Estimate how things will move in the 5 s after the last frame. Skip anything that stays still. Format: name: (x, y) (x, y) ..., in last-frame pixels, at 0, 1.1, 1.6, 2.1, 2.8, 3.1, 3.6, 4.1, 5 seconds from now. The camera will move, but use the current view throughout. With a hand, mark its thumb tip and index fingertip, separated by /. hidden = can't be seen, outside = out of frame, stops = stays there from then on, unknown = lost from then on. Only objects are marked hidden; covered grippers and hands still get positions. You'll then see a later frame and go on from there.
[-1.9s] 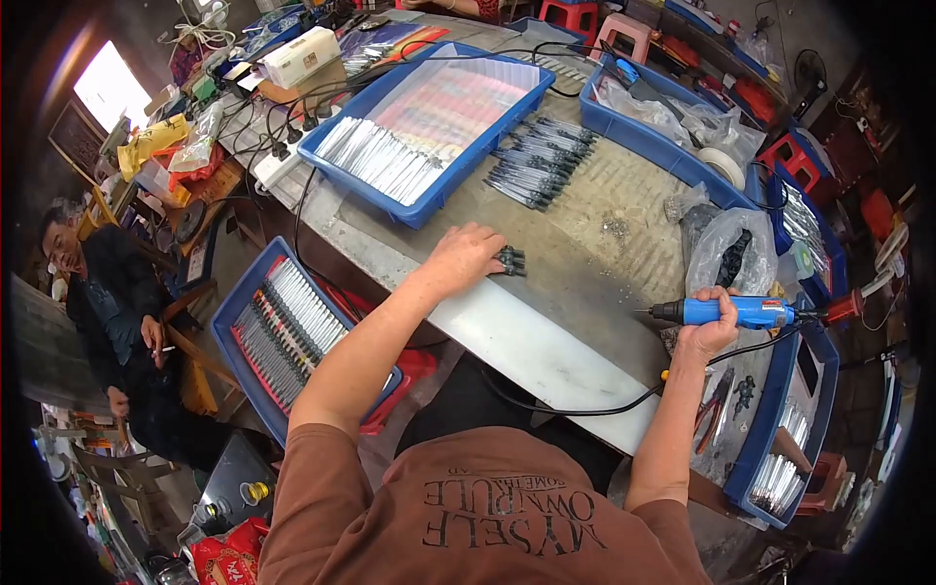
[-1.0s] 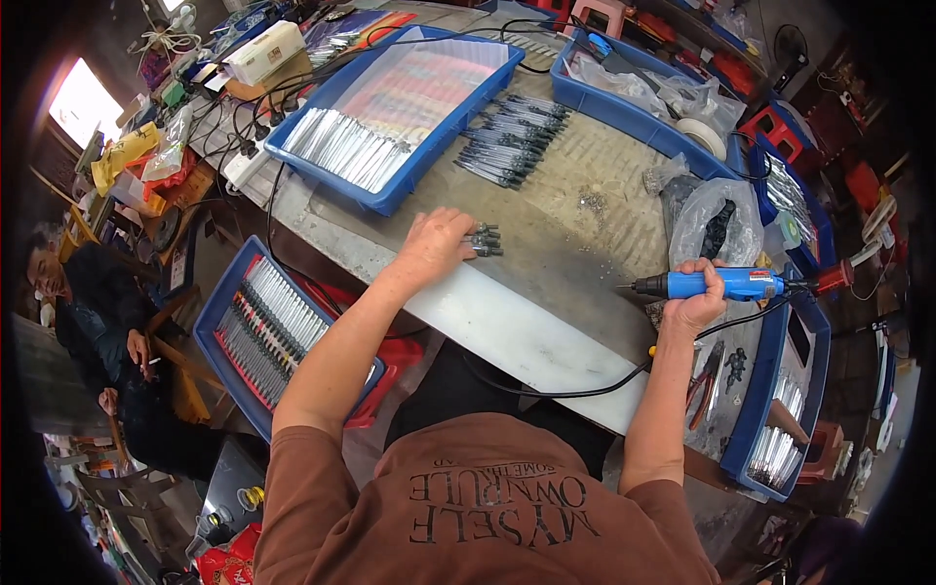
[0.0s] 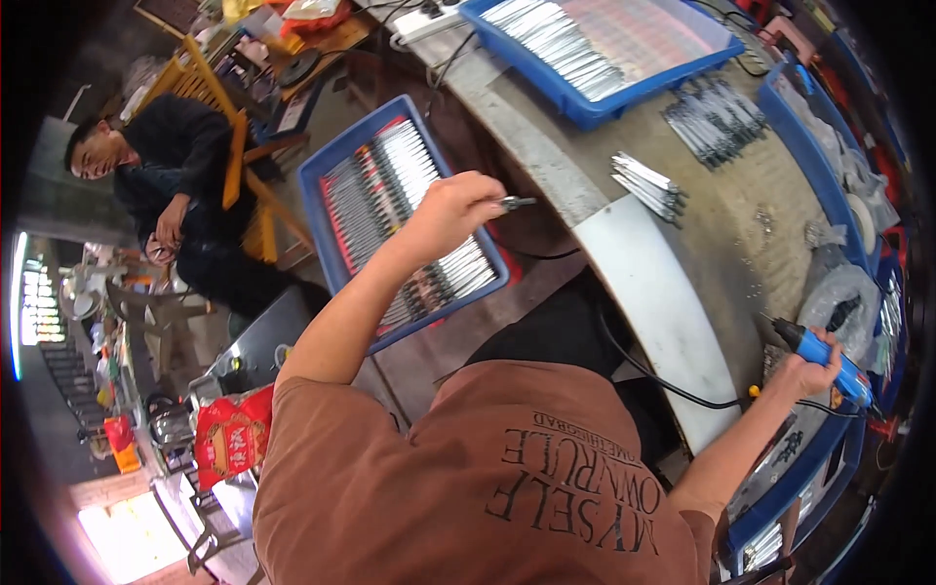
silver compasses with dark tops: (497, 203) (392, 313) (391, 313) hidden hidden hidden hidden hidden hidden
silver compasses with dark tops: hidden hidden hidden hidden (651, 182) (652, 183) (507, 220) (384, 312) hidden
left hand: (497, 212)/(496, 200) (402, 318)/(401, 310) (401, 318)/(400, 310) (484, 255)/(486, 243) (640, 182)/(645, 176) (641, 181)/(649, 174) (494, 229)/(497, 216) (391, 308)/(390, 301) (419, 265)/(422, 254)

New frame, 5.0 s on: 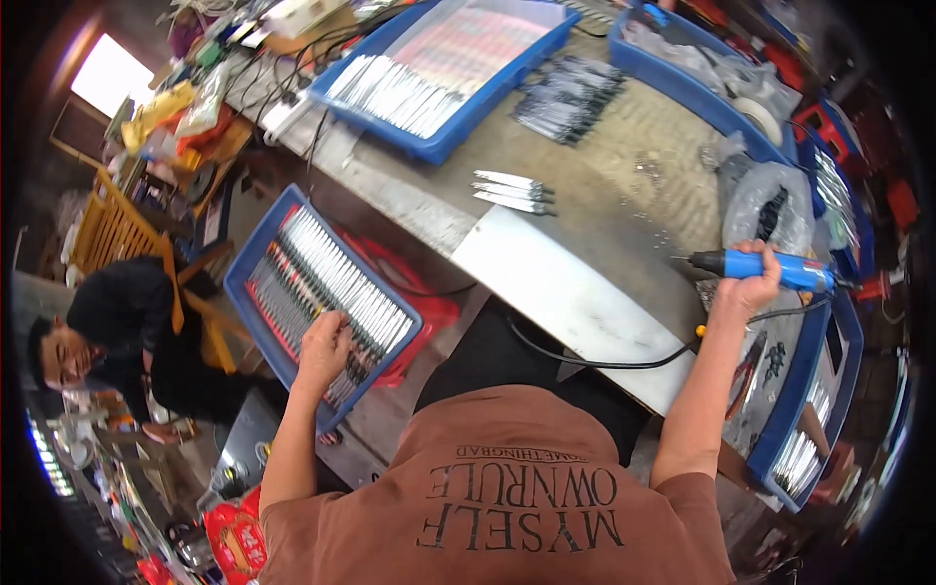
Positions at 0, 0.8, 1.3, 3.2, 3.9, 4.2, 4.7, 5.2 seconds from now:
silver compasses with dark tops: (512, 180) (516, 180) (472, 197) (334, 371) hidden hidden hidden hidden
silver compasses with dark tops: (515, 200) (515, 200) (515, 200) (515, 200) (515, 200) (524, 202) (525, 200) (530, 178)
left hand: (348, 332)/(347, 322) (508, 186)/(506, 174) (461, 207)/(464, 192) (334, 369)/(336, 359) (477, 228)/(480, 214) (520, 211)/(522, 190) (523, 207)/(522, 191) (532, 186)/(527, 172)

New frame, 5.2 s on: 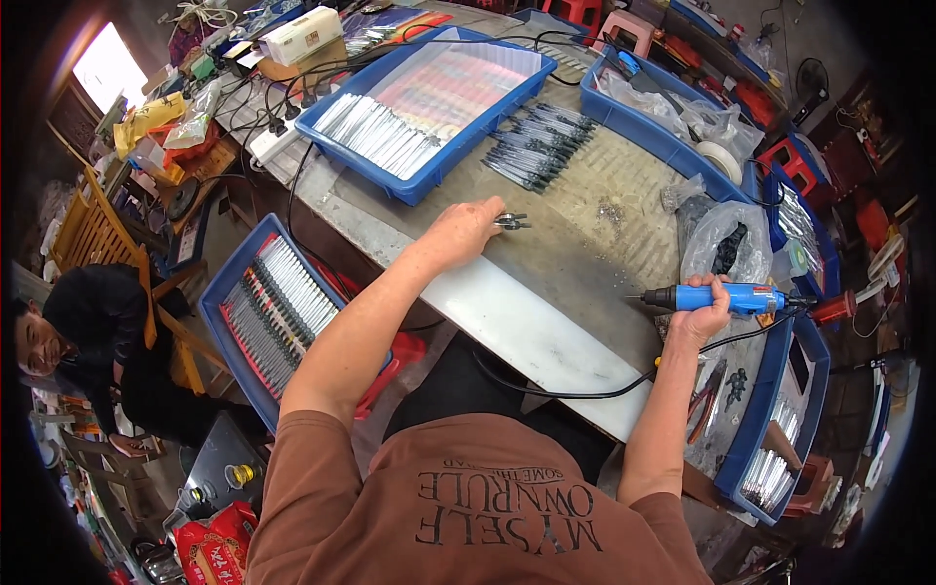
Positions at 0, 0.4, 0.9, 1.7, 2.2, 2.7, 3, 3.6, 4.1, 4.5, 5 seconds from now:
silver compasses with dark tops: (496, 222) (410, 282) (292, 389) (300, 400) (298, 396) hidden hidden hidden hidden hidden hidden
left hand: (497, 230)/(493, 216) (409, 292)/(409, 279) (302, 391)/(300, 381) (309, 398)/(306, 393) (307, 395)/(301, 391) (306, 386)/(303, 376) (306, 391)/(305, 378) (304, 390)/(304, 381) (298, 392)/(303, 380) (302, 395)/(312, 377) (304, 393)/(315, 373)
right hand: (717, 280)/(722, 274) (720, 278)/(724, 271) (734, 273)/(730, 271) unknown

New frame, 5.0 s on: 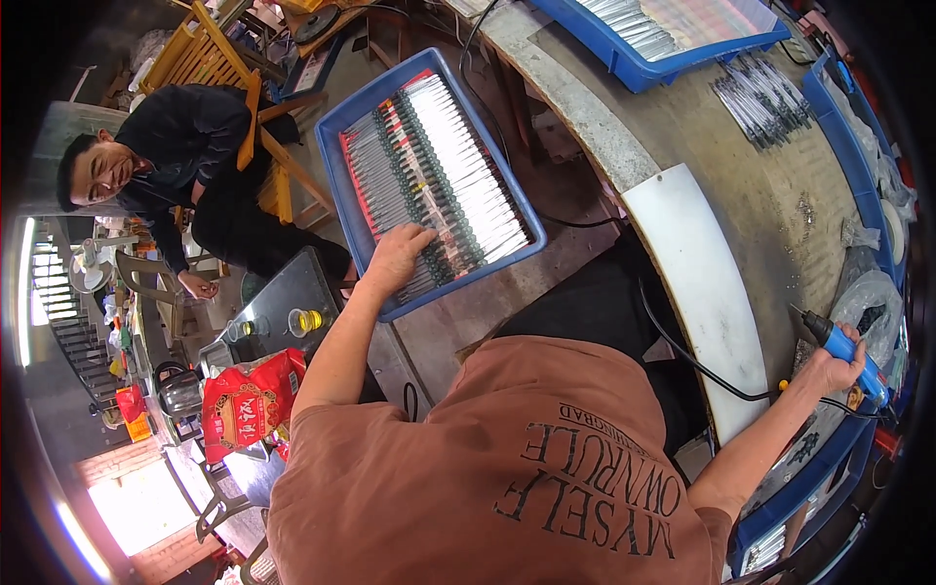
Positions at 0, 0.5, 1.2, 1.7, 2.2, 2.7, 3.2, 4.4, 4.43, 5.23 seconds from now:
silver compass with dark top: hidden hidden hidden hidden hidden hidden (737, 119) (736, 163) stops
left hand: (414, 249)/(433, 232) (415, 254)/(439, 240) (446, 223)/(461, 205) (691, 150)/(707, 140) (735, 118)/(746, 112) (733, 118)/(742, 112) (744, 122)/(754, 123) (751, 220)/(770, 222) (752, 228)/(772, 230) (729, 225)/(754, 226)

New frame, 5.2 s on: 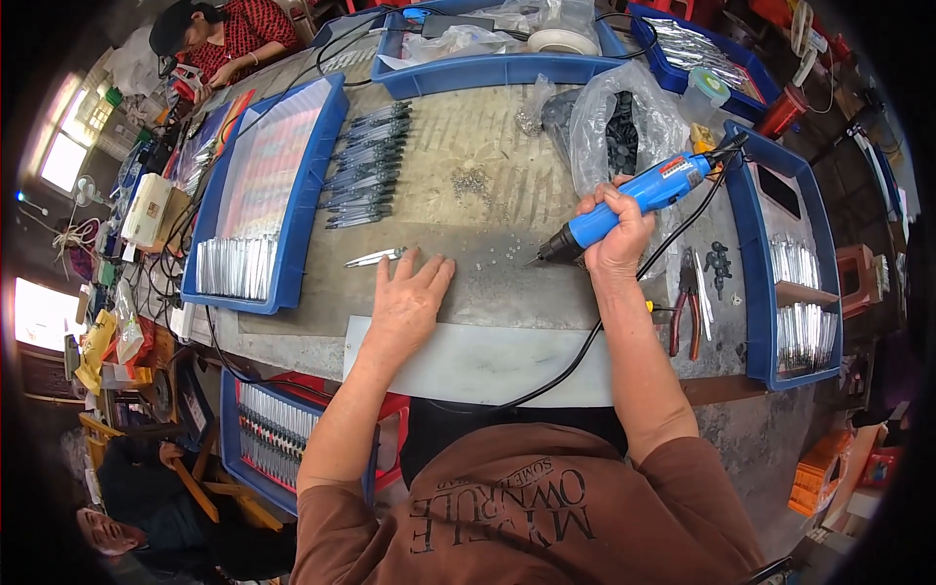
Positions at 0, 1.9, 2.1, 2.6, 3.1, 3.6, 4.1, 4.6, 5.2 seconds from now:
silver compass with dark top: (382, 256) (382, 256) (382, 256) (382, 256) (384, 257) (394, 259) (422, 268) (427, 268) (431, 268)
left hand: (429, 290)/(447, 261) (429, 312)/(459, 285) (434, 309)/(459, 281) (425, 314)/(453, 290) (381, 267)/(382, 248) (402, 262)/(399, 253) (427, 273)/(423, 263) (433, 273)/(426, 267) (438, 273)/(429, 269)

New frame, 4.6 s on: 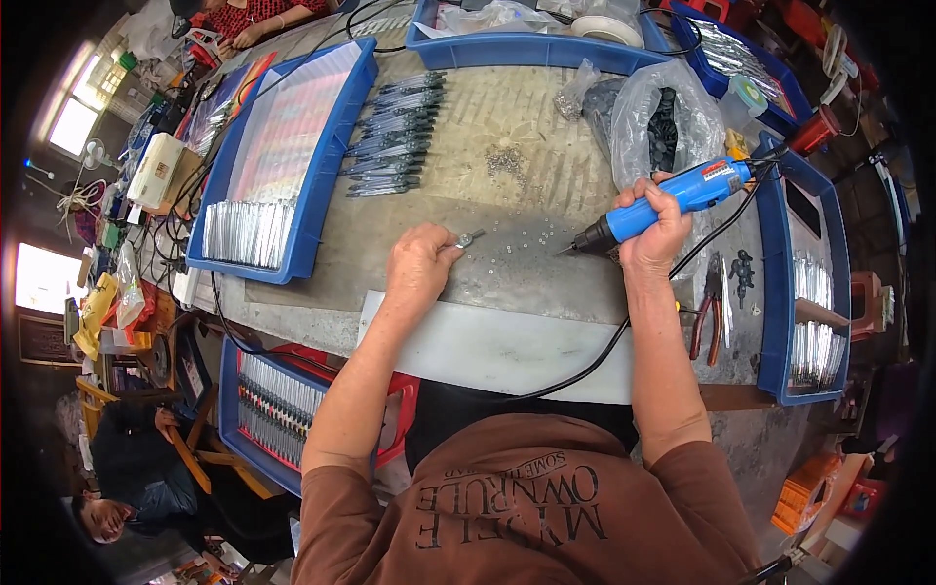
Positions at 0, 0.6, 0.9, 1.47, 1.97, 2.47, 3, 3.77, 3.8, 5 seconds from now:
blue electric screwdriver: (665, 203) (658, 194) (580, 158) (534, 147) (534, 149) (535, 149) (475, 136) (599, 194) (602, 195) (629, 207)
left hand: (457, 251)/(451, 244) (463, 251)/(454, 246) (467, 250)/(461, 246) (471, 251)/(466, 247) (471, 251)/(465, 247) (471, 252)/(464, 248) (471, 249)/(466, 246) (453, 253)/(454, 244) (453, 253)/(453, 244) (469, 265)/(461, 261)
right hand: (653, 189)/(658, 175) (629, 186)/(641, 164) (524, 179)/(544, 141) (475, 181)/(492, 142) (476, 181)/(494, 141) (475, 180)/(495, 142) (435, 188)/(441, 162) (524, 207)/(554, 167) (531, 207)/(561, 169) (569, 208)/(595, 175)

